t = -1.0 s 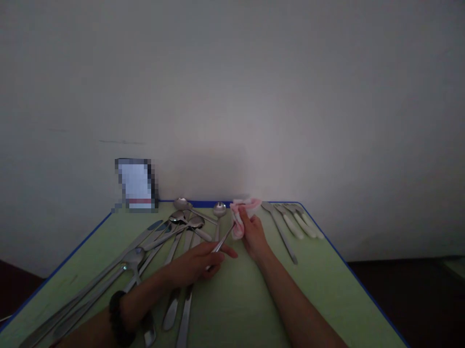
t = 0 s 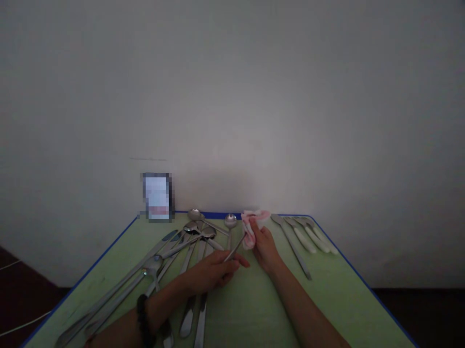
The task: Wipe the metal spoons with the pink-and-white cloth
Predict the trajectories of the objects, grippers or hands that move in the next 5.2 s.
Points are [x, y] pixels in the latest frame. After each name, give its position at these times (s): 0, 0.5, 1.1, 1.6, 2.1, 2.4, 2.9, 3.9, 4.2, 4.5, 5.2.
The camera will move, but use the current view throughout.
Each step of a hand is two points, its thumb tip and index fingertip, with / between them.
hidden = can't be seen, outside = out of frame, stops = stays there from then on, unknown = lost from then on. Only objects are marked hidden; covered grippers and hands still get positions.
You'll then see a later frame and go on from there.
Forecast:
pink-and-white cloth: [251, 226] [250, 225] [252, 224] [253, 225] [254, 225] [253, 226] [245, 231] [242, 228] [243, 222] [225, 239] [235, 279]
metal spoon: [236, 247] [233, 251] [237, 247] [237, 248] [236, 248] [236, 249] [236, 244] [237, 236] [237, 229] [228, 244] [237, 269]
right hand: [249, 218]/[243, 223] [248, 219]/[242, 223] [247, 222]/[246, 224] [252, 218]/[247, 222] [253, 217]/[249, 216] [251, 218]/[245, 223] [247, 218]/[238, 223] [247, 214]/[232, 222] [242, 210]/[231, 229] [219, 241]/[221, 248] [232, 277]/[226, 288]

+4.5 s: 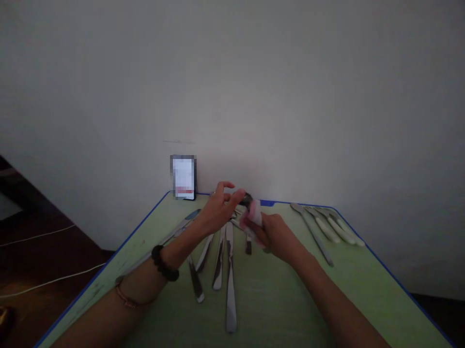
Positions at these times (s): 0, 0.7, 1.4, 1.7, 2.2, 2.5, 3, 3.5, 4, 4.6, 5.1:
pink-and-white cloth: [251, 218] [262, 253] [272, 255] [268, 227] [270, 229] [288, 230] [258, 229] [257, 229] [269, 220] [276, 216] [265, 223]
metal spoon: [254, 222] [264, 245] [268, 247] [254, 221] [253, 222] [251, 217] [252, 224] [255, 223] [250, 214] [246, 208] [255, 217]
left hand: [241, 189]/[236, 193] [253, 239]/[243, 244] [250, 239]/[246, 243] [238, 214]/[235, 218] [239, 214]/[234, 220] [233, 203]/[222, 217] [240, 214]/[230, 224] [245, 212]/[230, 224] [242, 198]/[227, 218] [237, 193]/[221, 212] [247, 207]/[228, 217]
right hand: [246, 219]/[246, 227] [260, 251]/[253, 260] [269, 258]/[268, 266] [261, 230]/[260, 238] [259, 233]/[263, 245] [279, 232]/[281, 247] [251, 233]/[256, 245] [252, 234]/[254, 240] [258, 225]/[265, 234] [266, 220]/[272, 234] [255, 228]/[263, 243]

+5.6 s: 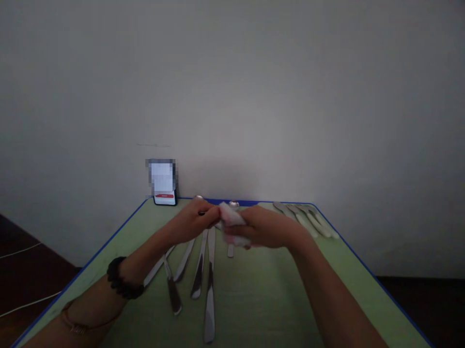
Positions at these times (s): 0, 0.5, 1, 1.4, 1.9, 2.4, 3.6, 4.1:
pink-and-white cloth: [232, 224] [248, 214] [239, 227] [255, 245] stops
metal spoon: [229, 217] [221, 210] [221, 205] [222, 201] [283, 202] hidden [291, 221] hidden
left hand: [218, 207]/[204, 223] [209, 199]/[196, 214] unknown
right hand: [228, 227]/[237, 239] [239, 221]/[246, 233] [240, 238]/[241, 231] [238, 212]/[237, 199] [291, 208]/[293, 216] unknown

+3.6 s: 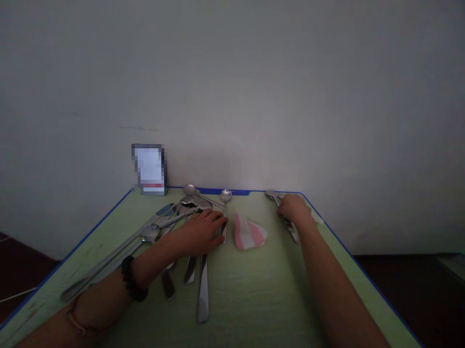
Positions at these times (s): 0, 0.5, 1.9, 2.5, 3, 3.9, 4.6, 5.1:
pink-and-white cloth: [249, 232] [249, 232] [235, 231] [238, 224] [240, 202] [238, 202] [240, 199] [243, 200]
metal spoon: hidden hidden hidden [195, 204] [213, 209] [216, 209] [218, 203] [222, 207]
left hand: [224, 235]/[229, 221] [220, 225]/[225, 210] [197, 213]/[191, 215] [200, 201]/[199, 203] [221, 205]/[221, 213] [223, 208]/[222, 212] [223, 205]/[222, 206] [223, 208]/[224, 209]
right hand: [281, 210]/[281, 207] [254, 206]/[259, 199] [237, 212]/[238, 207] [235, 213]/[234, 213] [246, 194]/[242, 192] [245, 195]/[236, 191] [249, 194]/[243, 188] [250, 193]/[242, 188]

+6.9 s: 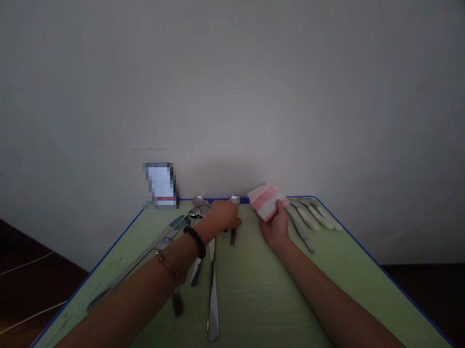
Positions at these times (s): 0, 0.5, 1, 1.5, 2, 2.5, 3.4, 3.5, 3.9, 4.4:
pink-and-white cloth: [267, 201] [264, 200] [259, 201] [251, 204] [247, 205] [248, 207] [252, 206] [252, 206] [244, 208] [243, 212]
metal spoon: [234, 220] [234, 203] [217, 216] [223, 221] [222, 213] [221, 212] [233, 225] [232, 225] [233, 226] [232, 229]
left hand: [237, 219]/[233, 215] [239, 196]/[238, 206] [225, 212]/[230, 213] [226, 219]/[233, 211] [225, 223]/[232, 223] [222, 218]/[226, 230] [231, 235]/[235, 234] [231, 235]/[236, 234] [232, 236]/[237, 240] [234, 239]/[239, 245]
right hand: [276, 199]/[271, 192] [274, 198]/[267, 192] [267, 198]/[260, 194] [260, 200]/[254, 196] [256, 200]/[249, 197] [256, 200]/[249, 199] [260, 197]/[254, 194] [265, 195]/[254, 193] [249, 202]/[244, 198] [243, 210]/[242, 206]

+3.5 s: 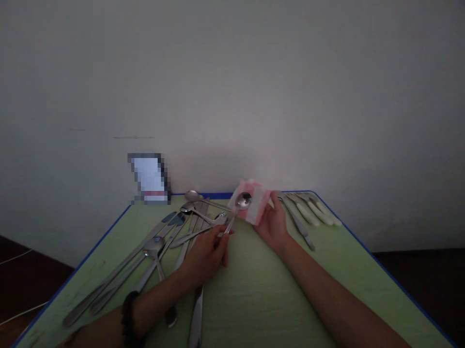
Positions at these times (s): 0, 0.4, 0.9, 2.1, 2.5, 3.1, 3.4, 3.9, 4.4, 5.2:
pink-and-white cloth: [251, 202] [243, 205] [243, 209] stops
left hand: [229, 234]/[234, 233] [230, 236]/[235, 239] [232, 239]/[237, 244] [232, 240]/[237, 248] [231, 240]/[236, 248] [233, 242]/[236, 248] [234, 241]/[237, 248] [235, 243]/[236, 250] [235, 245]/[237, 249] [232, 237]/[238, 240]
right hand: [266, 191]/[254, 188] [249, 198]/[243, 194] [242, 206]/[240, 202] [240, 207]/[239, 202] [241, 207]/[239, 203] [242, 206]/[240, 203] [243, 205]/[241, 201] [243, 205]/[241, 201] [242, 205]/[240, 201] [250, 197]/[238, 198]

